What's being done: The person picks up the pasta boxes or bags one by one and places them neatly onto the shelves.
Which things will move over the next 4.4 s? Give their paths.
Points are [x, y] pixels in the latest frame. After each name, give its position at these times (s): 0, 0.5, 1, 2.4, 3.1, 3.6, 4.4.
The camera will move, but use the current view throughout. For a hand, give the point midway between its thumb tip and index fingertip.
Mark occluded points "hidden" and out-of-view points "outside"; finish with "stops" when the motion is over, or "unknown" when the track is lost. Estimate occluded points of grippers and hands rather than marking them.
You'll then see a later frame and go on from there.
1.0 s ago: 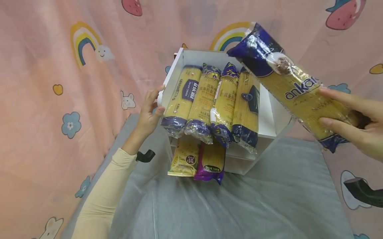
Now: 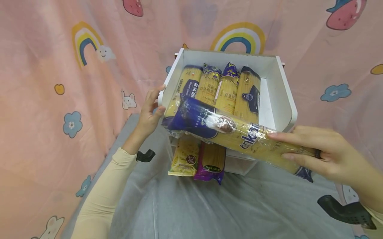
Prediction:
blue and yellow Ankara spaghetti bag: [241, 137] [228, 163] [227, 168] [244, 155] [242, 154] [239, 152] [238, 150]
right hand: [283, 148] [261, 168] [258, 172] [266, 165] [250, 169] [241, 176] [240, 171]

